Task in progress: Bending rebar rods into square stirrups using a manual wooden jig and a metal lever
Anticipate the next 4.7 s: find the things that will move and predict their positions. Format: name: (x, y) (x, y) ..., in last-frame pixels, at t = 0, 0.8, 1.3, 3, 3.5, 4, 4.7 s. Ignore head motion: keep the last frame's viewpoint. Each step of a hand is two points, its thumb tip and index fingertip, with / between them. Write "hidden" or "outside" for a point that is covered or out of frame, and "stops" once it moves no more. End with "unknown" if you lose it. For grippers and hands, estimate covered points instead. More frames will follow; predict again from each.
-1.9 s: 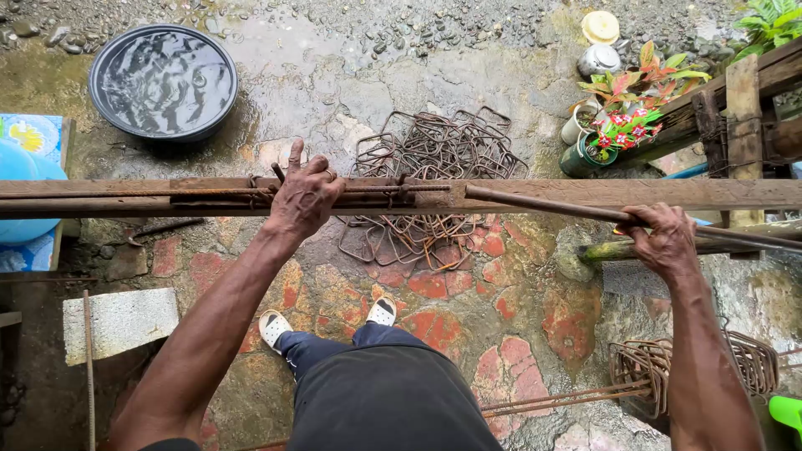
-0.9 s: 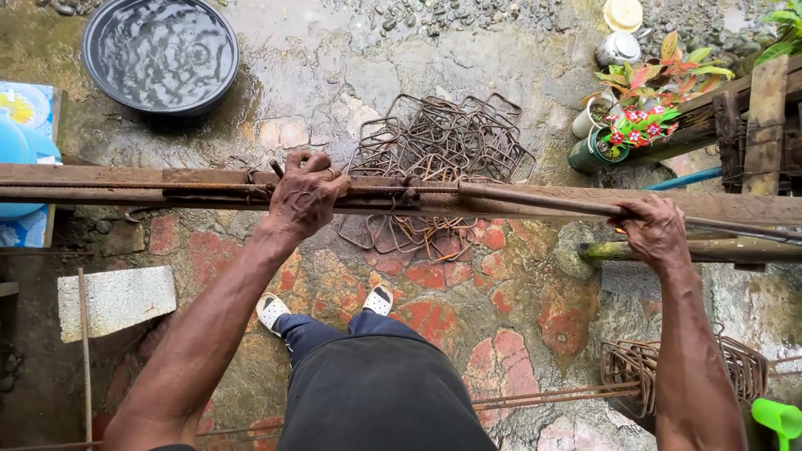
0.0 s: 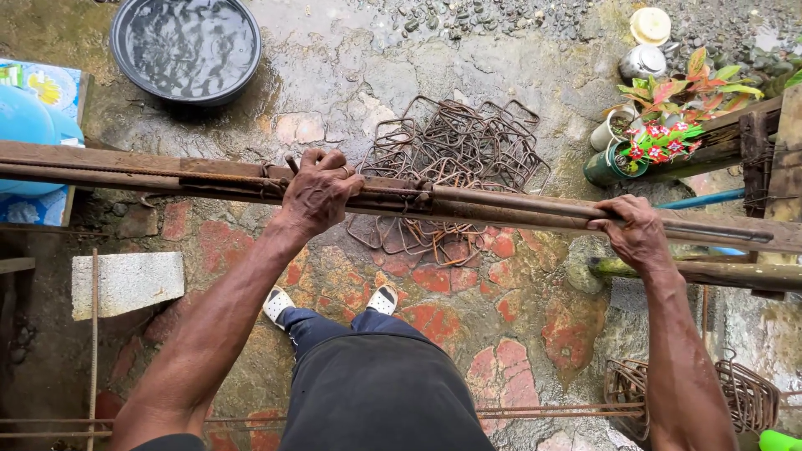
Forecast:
metal pipe lever: (601, 214) (597, 219) (598, 219) hidden hidden (562, 216) (588, 221)
long rusty rebar rod: (219, 178) (211, 177) (207, 178) (181, 170) (169, 178) (160, 173) (206, 180)
left hand: (342, 188)/(353, 188) (346, 190)/(352, 192) (345, 186)/(356, 186) (363, 188)/(362, 185) (360, 206)/(357, 189) (348, 195)/(349, 191) (346, 197)/(357, 187)

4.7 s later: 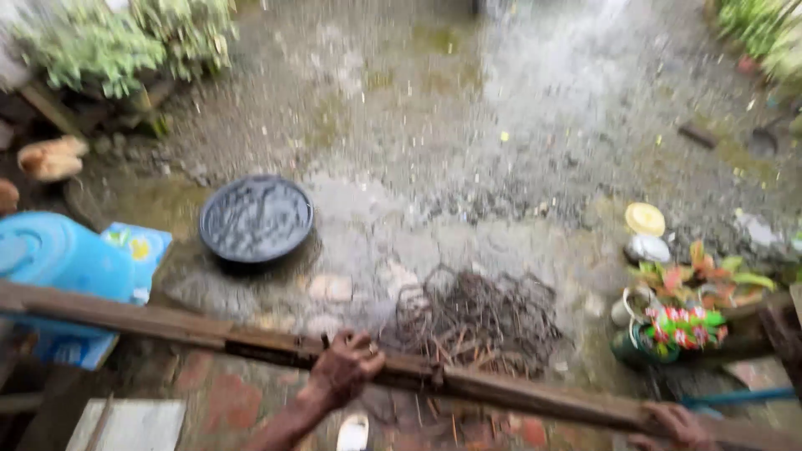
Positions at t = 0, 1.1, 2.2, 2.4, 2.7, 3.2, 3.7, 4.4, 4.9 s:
metal pipe lever: (614, 411) (692, 447) (669, 444) (658, 434) (622, 412) (622, 419) (627, 425) (619, 424) (634, 420)
right hand: (629, 436)/(643, 398) outside outside outside (678, 436)/(678, 424) (677, 445)/(678, 433) outside/(683, 444) outside/(683, 438) outside

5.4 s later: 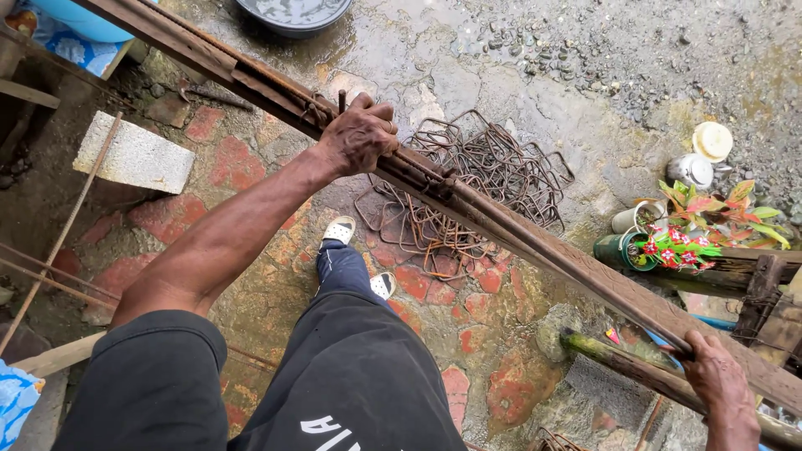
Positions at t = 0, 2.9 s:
metal pipe lever: (595, 286) (572, 330)
left hand: (378, 145)/(379, 154) (256, 121)/(253, 77)
right hand: (666, 350)/(682, 348) (621, 433)/(627, 441)

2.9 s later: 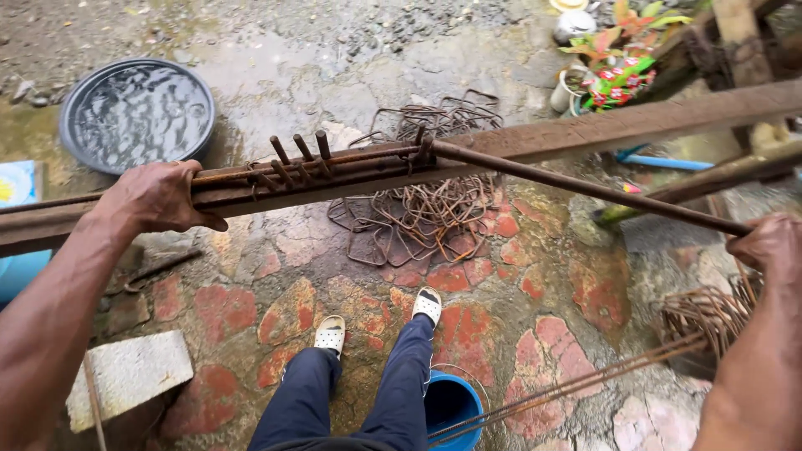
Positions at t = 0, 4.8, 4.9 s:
metal pipe lever: (614, 195) (467, 375) (470, 365)
left hand: (223, 231)/(191, 196) (241, 229)/(197, 196) (240, 225)/(196, 198)
right hand: (732, 237)/(741, 240) outside outside

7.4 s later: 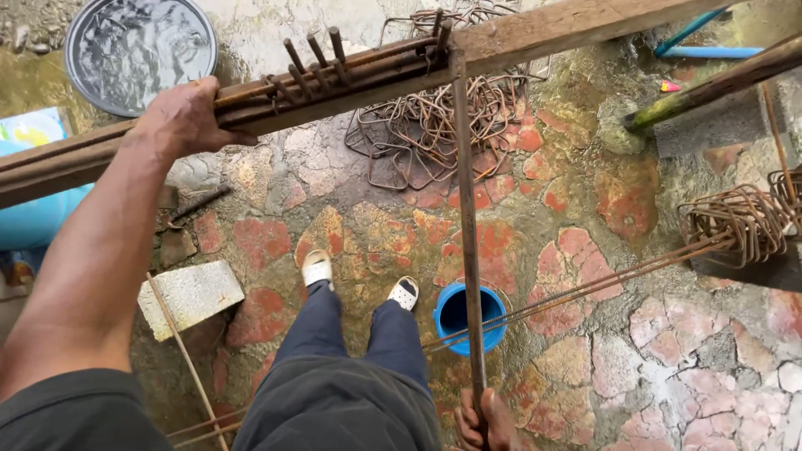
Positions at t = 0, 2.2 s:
metal pipe lever: (470, 251) (335, 180)
long rusty rebar rod: (226, 100) (248, 100)
left hand: (248, 146)/(216, 111) (250, 132)/(235, 108)
right hand: (489, 391)/(472, 423) (310, 223)/(278, 223)

